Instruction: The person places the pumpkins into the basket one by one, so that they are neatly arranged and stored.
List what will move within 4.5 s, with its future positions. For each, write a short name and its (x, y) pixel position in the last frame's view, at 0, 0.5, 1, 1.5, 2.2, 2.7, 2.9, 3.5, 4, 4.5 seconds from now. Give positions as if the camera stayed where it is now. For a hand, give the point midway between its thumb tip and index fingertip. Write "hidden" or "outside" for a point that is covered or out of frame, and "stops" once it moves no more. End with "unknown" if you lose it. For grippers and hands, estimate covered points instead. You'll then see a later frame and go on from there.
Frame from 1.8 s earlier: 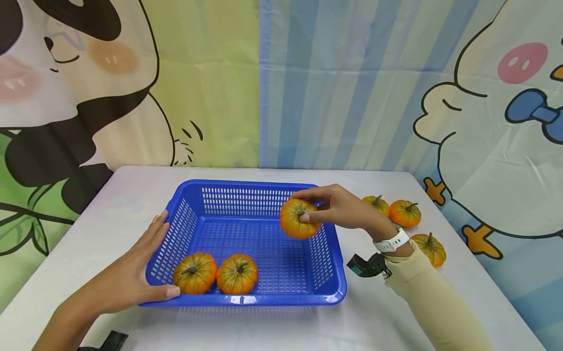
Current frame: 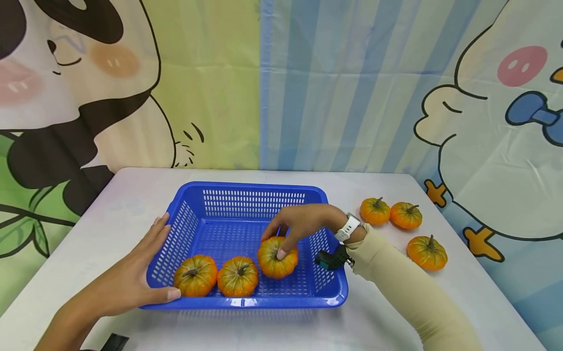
small orange pumpkin: (278, 256) (277, 267) (279, 277) stops
right hand: (267, 254) (267, 264) (268, 270) (268, 261) (280, 244) (293, 230) (299, 228) (322, 217) (339, 206) (361, 195)

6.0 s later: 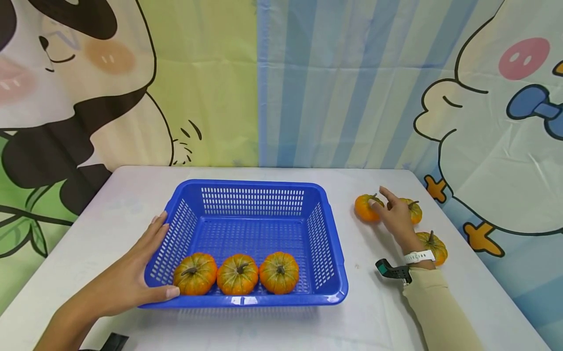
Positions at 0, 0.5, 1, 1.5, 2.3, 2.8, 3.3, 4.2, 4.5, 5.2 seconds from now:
small orange pumpkin: (369, 209) (364, 212) (359, 213) (356, 190) (314, 177) (287, 185) (265, 187) (236, 209) (226, 215) (211, 228)
right hand: (375, 193) (366, 200) (362, 201) (358, 180) (313, 167) (283, 175) (260, 178) (228, 199) (218, 206) (200, 221)

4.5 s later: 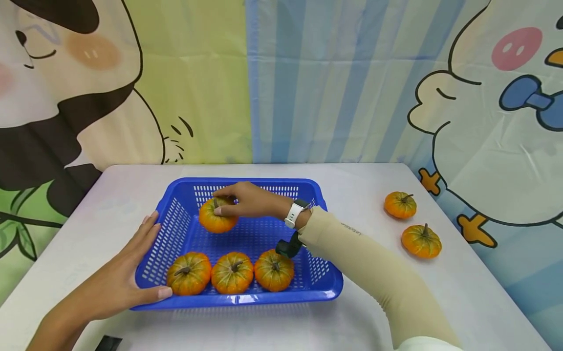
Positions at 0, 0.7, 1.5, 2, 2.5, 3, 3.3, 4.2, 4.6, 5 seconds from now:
small orange pumpkin: (218, 214) (203, 228) (196, 236) stops
right hand: (210, 205) (193, 220) (189, 227) (186, 220) (190, 195) (245, 176) (285, 175) (336, 200) (356, 212) (394, 211)

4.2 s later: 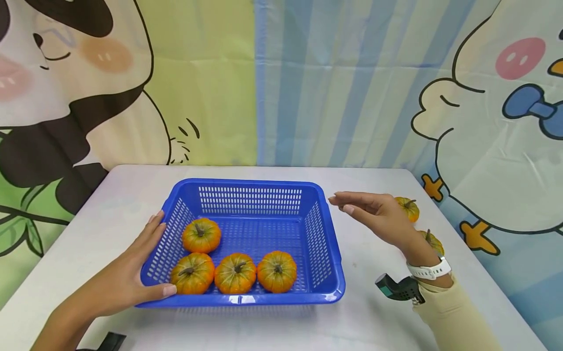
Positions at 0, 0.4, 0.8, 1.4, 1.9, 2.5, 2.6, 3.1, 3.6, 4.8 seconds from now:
small orange pumpkin: (432, 244) (432, 244) (432, 244) (432, 244) (432, 244) (420, 249) (418, 249) (411, 248) (395, 241) (362, 213)
right hand: (338, 203) (357, 216) (396, 215) (444, 227) (442, 235) (424, 236) (422, 236) (413, 233) (399, 228) (366, 200)

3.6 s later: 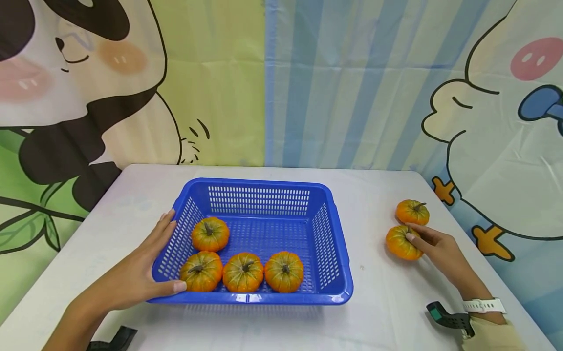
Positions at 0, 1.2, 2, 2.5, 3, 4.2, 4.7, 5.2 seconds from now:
small orange pumpkin: (405, 243) (372, 214) (349, 194) (327, 187) (303, 182) (240, 215) (239, 225) (246, 235)
right hand: (408, 231) (375, 202) (350, 182) (325, 175) (300, 170) (231, 205) (229, 217) (236, 227)

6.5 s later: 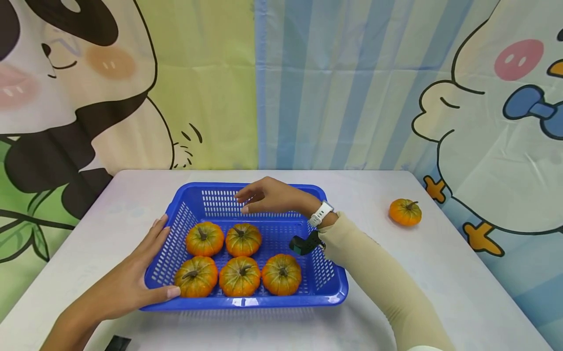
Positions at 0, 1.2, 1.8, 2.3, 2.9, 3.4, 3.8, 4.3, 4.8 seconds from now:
right hand: (236, 206) (294, 193) (329, 194) (359, 195) (396, 189) (432, 184) (430, 194) (420, 201) (403, 204)

